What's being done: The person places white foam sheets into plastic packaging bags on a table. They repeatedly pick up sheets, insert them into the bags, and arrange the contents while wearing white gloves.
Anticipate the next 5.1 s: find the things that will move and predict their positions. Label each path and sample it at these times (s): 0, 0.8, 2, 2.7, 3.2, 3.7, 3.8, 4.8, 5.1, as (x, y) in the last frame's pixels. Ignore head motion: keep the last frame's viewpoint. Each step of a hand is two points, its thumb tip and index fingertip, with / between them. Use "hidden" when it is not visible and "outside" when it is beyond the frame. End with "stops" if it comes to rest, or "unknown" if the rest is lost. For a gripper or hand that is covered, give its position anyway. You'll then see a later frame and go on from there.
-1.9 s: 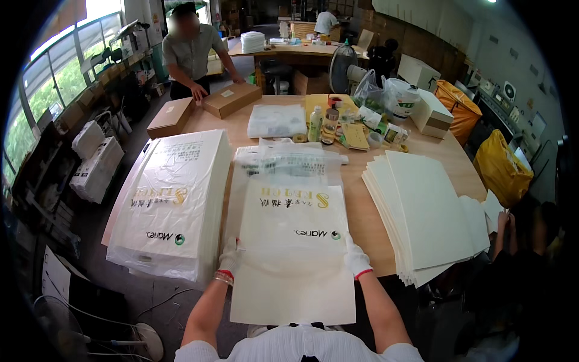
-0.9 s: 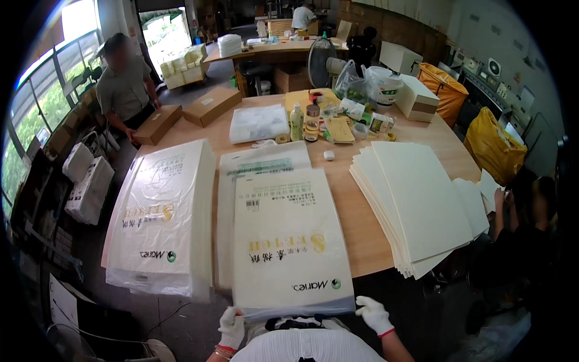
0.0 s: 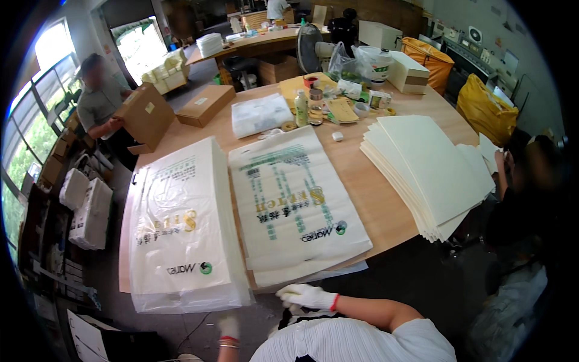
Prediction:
printed translucent plastic bag: (291, 203) (307, 190) (299, 194) (299, 194) (299, 195) (300, 170) (303, 176) (313, 237) (306, 230)
white foam sheet: (427, 167) (427, 167) (441, 159) (419, 208) (398, 212) (321, 222) (318, 223) (314, 233) (307, 226)
left hand: (231, 312)/(231, 309) (283, 218)/(285, 220) (396, 242)/(398, 238) (393, 285)/(403, 257) (311, 154)/(321, 151) (347, 223)/(348, 209) (338, 225)/(338, 211) (278, 320)/(275, 322) (273, 313)/(273, 312)
right hand: (283, 298)/(279, 296) (335, 237)/(336, 229) (436, 209)/(436, 206) (408, 247)/(411, 239) (410, 278)/(409, 275) (363, 205)/(369, 192) (365, 198)/(371, 185) (393, 282)/(390, 259) (391, 277)/(389, 267)

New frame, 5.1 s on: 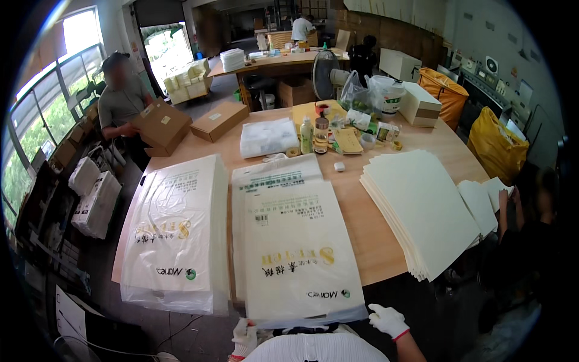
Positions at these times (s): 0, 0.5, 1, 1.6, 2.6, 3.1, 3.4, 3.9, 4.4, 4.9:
printed translucent plastic bag: (297, 253) (192, 218) (175, 224) stops
white foam sheet: (297, 250) (192, 213) (175, 220) stops
printed translucent plastic bag: (274, 174) (274, 174) (274, 174) (290, 220) (294, 223) (290, 223) (290, 223) (290, 223) (287, 221) (302, 201)
white foam sheet: (423, 208) (423, 208) (423, 208) (423, 208) (423, 208) (430, 203) (408, 247) (395, 254) (360, 252) (321, 259)
left hand: (250, 326)/(250, 325) (109, 293)/(117, 292) (229, 320)/(231, 319) (292, 269)/(291, 271) (272, 198)/(267, 176) (348, 276)/(355, 266) (372, 279)/(377, 274) (364, 313)/(374, 287) (303, 190)/(309, 186) (338, 251)/(342, 236)
right hand: (373, 310)/(373, 300) (262, 283)/(257, 282) (275, 312)/(272, 309) (311, 293)/(308, 291) (348, 280)/(347, 271) (441, 262)/(442, 257) (397, 307)/(399, 302) (381, 287)/(385, 283) (373, 317)/(378, 315) (347, 260)/(364, 243)

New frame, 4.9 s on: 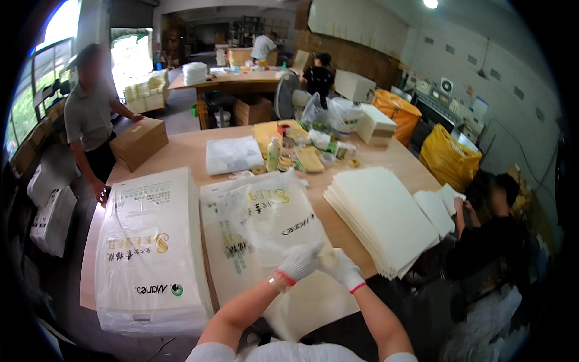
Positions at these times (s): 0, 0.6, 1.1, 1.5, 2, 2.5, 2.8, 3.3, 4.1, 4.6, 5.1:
printed translucent plastic bag: (270, 217) (263, 220) (270, 269) (266, 263) (189, 240) (144, 244) stops
white foam sheet: (294, 270) (272, 275) (274, 275) (266, 259) (189, 235) (144, 240) stops
printed translucent plastic bag: (226, 253) (226, 253) (226, 253) (226, 253) (226, 253) (226, 253) (282, 234) (276, 231) (266, 236) (256, 234) (256, 234)
white foam sheet: (385, 215) (385, 215) (385, 215) (385, 215) (385, 215) (385, 215) (385, 215) (385, 215) (385, 215) (414, 205) (433, 237)
left hand: (315, 259)/(316, 246) (221, 268)/(219, 265) (239, 339)/(238, 338) (230, 343)/(231, 343) (122, 331)/(128, 324) (174, 347)/(173, 345) (277, 297)/(274, 292) (266, 270)/(264, 272) (263, 214)/(260, 198) (297, 268)/(303, 264) (343, 281)/(346, 277)
right hand: (323, 267)/(335, 251) (323, 250)/(323, 232) (349, 316)/(342, 295) (345, 311)/(339, 301) (270, 301)/(261, 293) (243, 329)/(237, 328) (314, 315)/(310, 313) (276, 277)/(272, 277) (284, 278)/(281, 271) (395, 262)/(398, 250) (394, 286)/(390, 285)

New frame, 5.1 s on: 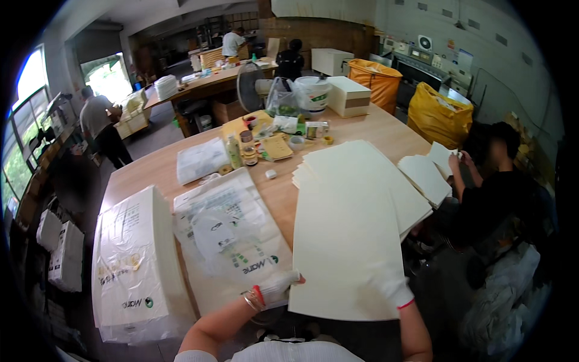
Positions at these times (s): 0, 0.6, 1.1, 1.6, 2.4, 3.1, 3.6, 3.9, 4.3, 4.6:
printed translucent plastic bag: (228, 233) (228, 233) (228, 236) (240, 216) (239, 234) (248, 267) (138, 252) (121, 262) (126, 262) (126, 262)
white foam sheet: (346, 240) (344, 243) (271, 260) (258, 260) (254, 271) (246, 262) (137, 247) (120, 257) (126, 258) (126, 258)
printed translucent plastic bag: hidden hidden hidden (189, 250) (189, 250) (189, 250) (189, 250) (189, 250) (189, 250) (214, 240)
left hand: (304, 276)/(309, 272) (242, 243)/(231, 218) (210, 209)/(218, 207) (261, 265)/(260, 254) (204, 286)/(203, 287) (220, 344)/(221, 344) (97, 335)/(100, 333) (87, 326)/(86, 322) (244, 325)/(243, 320) (247, 286)/(248, 288)
right hand: (373, 274)/(369, 274) (344, 281)/(353, 268) (309, 304)/(313, 295) (289, 243)/(292, 231) (306, 266)/(301, 244) (336, 313)/(331, 301) (220, 298)/(214, 298) (169, 324)/(169, 324) (269, 321)/(268, 318) (282, 314)/(281, 313)

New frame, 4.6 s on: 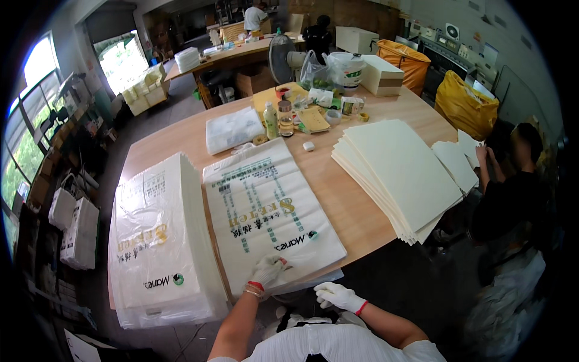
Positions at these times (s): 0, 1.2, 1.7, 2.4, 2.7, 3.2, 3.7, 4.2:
printed translucent plastic bag: (269, 213) (264, 201) (273, 209) (273, 209) (273, 209) (273, 214) (266, 197) (256, 193)
white foam sheet: (403, 172) (403, 172) (404, 168) (397, 213) (383, 226) (402, 212) (336, 271) (326, 240)
left hand: (284, 262)/(283, 264) (260, 176)/(258, 166) (253, 214)/(241, 194) (354, 257)/(361, 248) (368, 290)/(367, 267) (318, 256)/(319, 257) (281, 159)/(285, 155) (308, 175)/(309, 159)
right hand: (319, 293)/(316, 291) (272, 230)/(277, 209) (404, 236)/(416, 209) (417, 253)/(411, 253) (377, 261)/(377, 255) (392, 273)/(399, 264) (382, 314)/(388, 305) (350, 265)/(355, 260)

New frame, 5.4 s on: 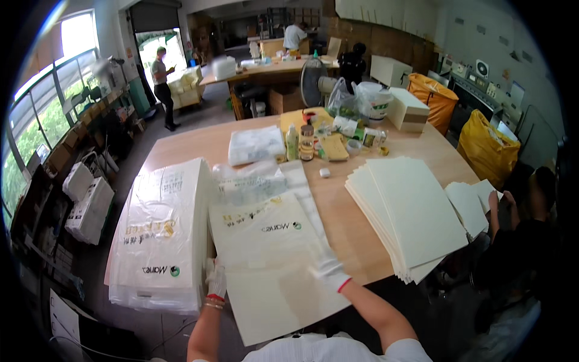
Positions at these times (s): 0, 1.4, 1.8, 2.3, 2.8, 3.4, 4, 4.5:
printed translucent plastic bag: (262, 219) (288, 259) (284, 252) (216, 233) (161, 228) stops
white foam sheet: (276, 267) (289, 262) (284, 247) (217, 228) (162, 224) stops
printed translucent plastic bag: (303, 195) (303, 195) (303, 195) (303, 195) (303, 195) (274, 228) (276, 218) (281, 222)
left hand: (219, 262)/(220, 264) (236, 329)/(238, 327) (235, 327)/(233, 326) (140, 313)/(148, 316) (165, 322)/(166, 323) (279, 277)/(277, 276) (268, 215)/(271, 207) (265, 219)/(262, 195)
right hand: (314, 263)/(313, 244) (358, 321)/(357, 292) (357, 312)/(357, 296) (288, 291)/(283, 282) (227, 313)/(223, 310) (302, 306)/(299, 307) (272, 245)/(272, 237) (364, 267)/(365, 253)

